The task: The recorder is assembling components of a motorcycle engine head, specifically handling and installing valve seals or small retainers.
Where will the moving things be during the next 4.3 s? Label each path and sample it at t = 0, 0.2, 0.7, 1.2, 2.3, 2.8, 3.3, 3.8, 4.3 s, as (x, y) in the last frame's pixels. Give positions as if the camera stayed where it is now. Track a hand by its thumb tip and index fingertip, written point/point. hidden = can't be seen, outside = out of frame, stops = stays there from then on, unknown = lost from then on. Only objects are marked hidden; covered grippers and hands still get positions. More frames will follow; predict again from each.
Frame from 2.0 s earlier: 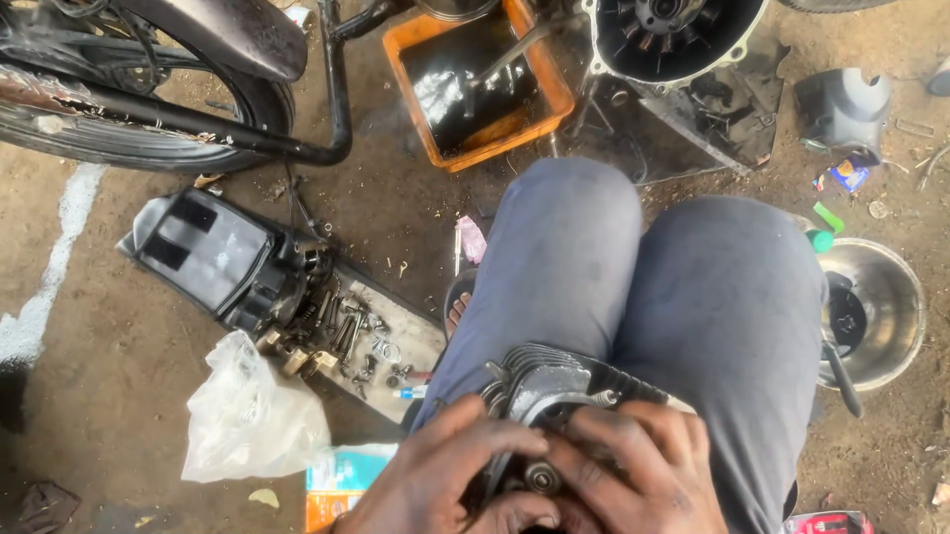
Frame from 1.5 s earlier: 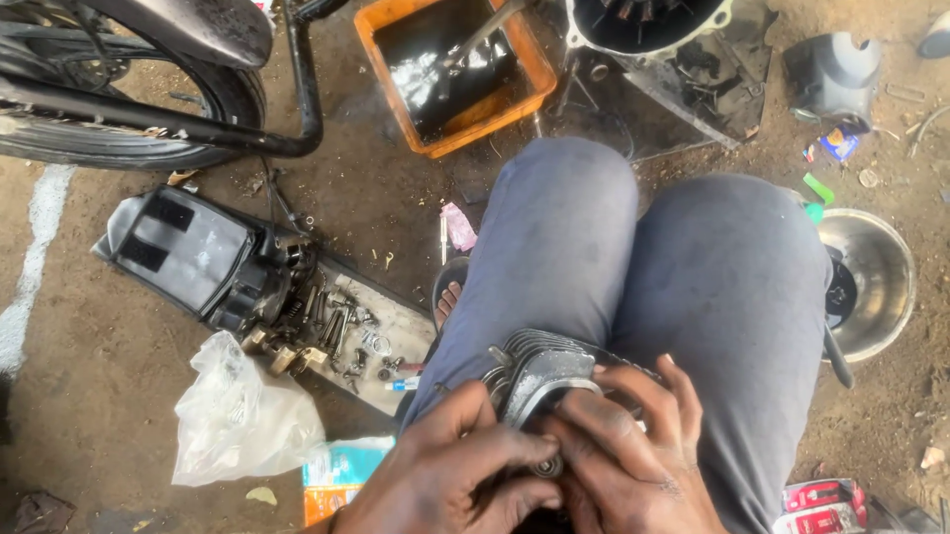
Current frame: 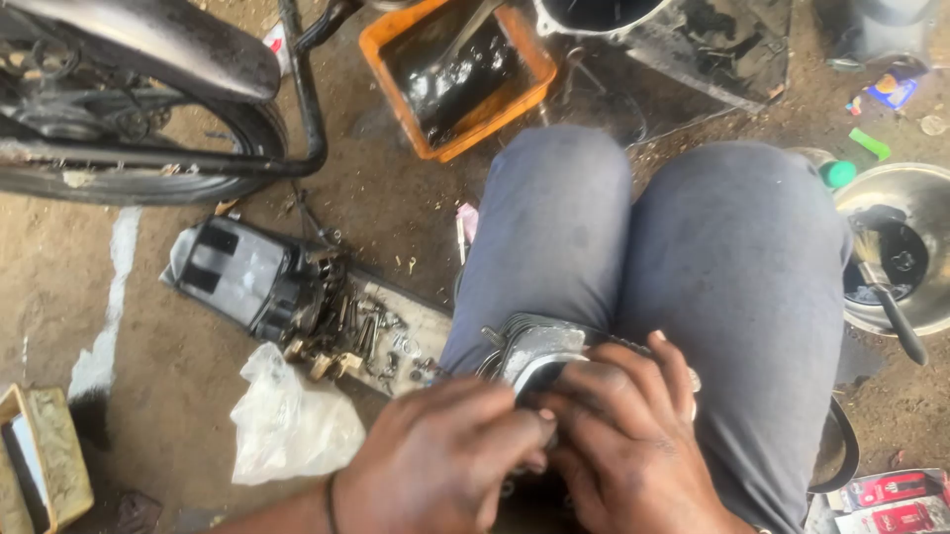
finned metal motorcycle cylinder head: (552, 415) (552, 416) (521, 436) (510, 432) (506, 422) (506, 427) (501, 433) (514, 428) (503, 425)
left hand: (510, 463)/(536, 429) (516, 446)/(540, 422) (499, 450)/(442, 335) (498, 440)/(451, 381) (477, 403)/(461, 382) (485, 407)/(478, 382) (472, 427)/(471, 394) (487, 424)/(454, 391) (480, 419)/(453, 401)
right hand: (552, 456)/(545, 406) (558, 448)/(549, 401) (534, 468)/(529, 406) (521, 459)/(526, 429) (513, 444)/(529, 408) (509, 447)/(524, 398) (508, 446)/(498, 392) (557, 434)/(524, 407) (553, 432)/(529, 403)

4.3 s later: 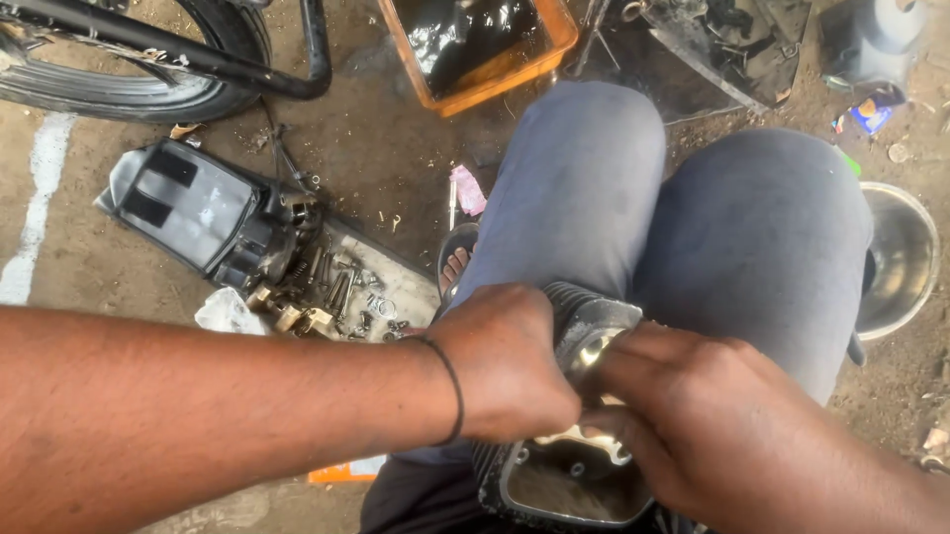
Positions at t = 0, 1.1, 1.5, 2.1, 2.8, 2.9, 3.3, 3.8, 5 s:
finned metal motorcycle cylinder head: (576, 408) (555, 409) (550, 403) (561, 412) (587, 424) (590, 423) (607, 431) (598, 436) (586, 436)
left hand: (562, 401)/(519, 376) (589, 425)/(520, 371) (576, 404)/(520, 362) (519, 409)/(519, 388) (547, 448)/(574, 393) (555, 448)/(581, 392) (585, 475)/(582, 394) (570, 444)/(593, 426) (623, 425)/(556, 314)
right hand: (626, 421)/(600, 387) (631, 401)/(608, 379) (616, 390)/(587, 362) (576, 391)/(576, 375) (583, 425)/(607, 402) (584, 436)/(614, 410) (621, 456)/(627, 418) (603, 431)/(605, 411) (634, 424)/(627, 423)

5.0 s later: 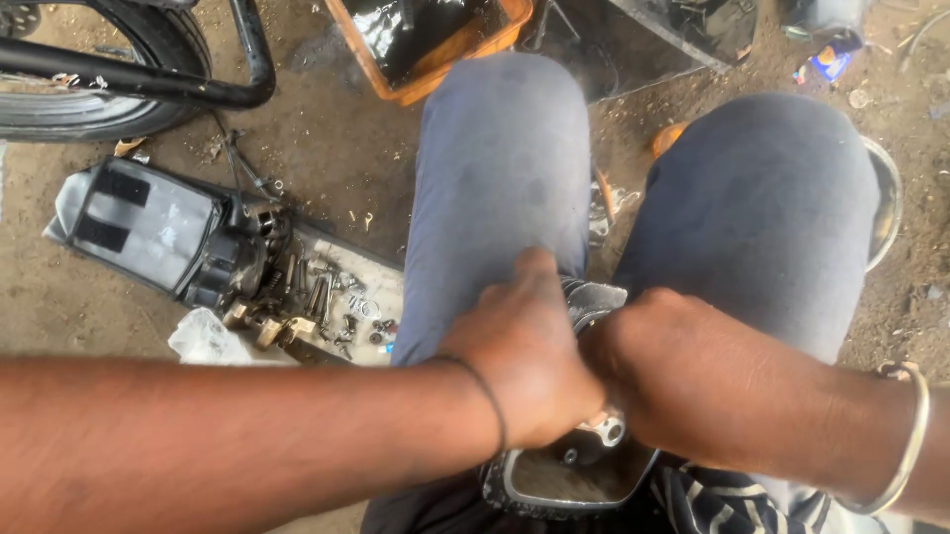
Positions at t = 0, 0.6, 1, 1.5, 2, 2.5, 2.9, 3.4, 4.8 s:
finned metal motorcycle cylinder head: (573, 403) (579, 401) (599, 407) (578, 369) (548, 373) (547, 382) (534, 386) (562, 382) (564, 368)
left hand: (606, 389)/(535, 289) (615, 402)/(540, 280) (614, 391)/(555, 282) (558, 367)/(540, 295) (546, 374)/(525, 289) (540, 381)/(536, 299) (552, 360)/(531, 286) (567, 423)/(527, 304) (549, 406)/(516, 320)
right hand: (619, 388)/(612, 388) (607, 393)/(607, 385) (608, 404)/(619, 371) unknown

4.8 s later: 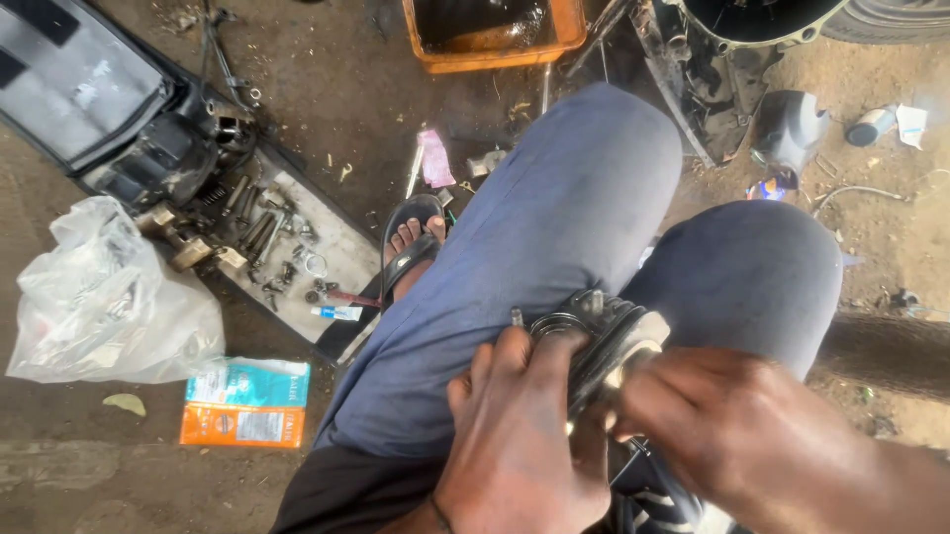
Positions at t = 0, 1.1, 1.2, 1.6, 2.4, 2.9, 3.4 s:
finned metal motorcycle cylinder head: (597, 393) (619, 398) (616, 398) (623, 400) (616, 390) (622, 394) (624, 396)
left hand: (588, 429)/(562, 334) (618, 415)/(589, 329) (616, 413)/(590, 329) (621, 408)/(594, 328) (616, 406)/(594, 319) (621, 404)/(601, 322) (623, 394)/(600, 320)
right hand: (672, 454)/(651, 419) (710, 477)/(667, 407) (704, 473)/(680, 422) (708, 435)/(640, 384) (668, 440)/(637, 384) (690, 442)/(664, 393) (680, 426)/(653, 382)

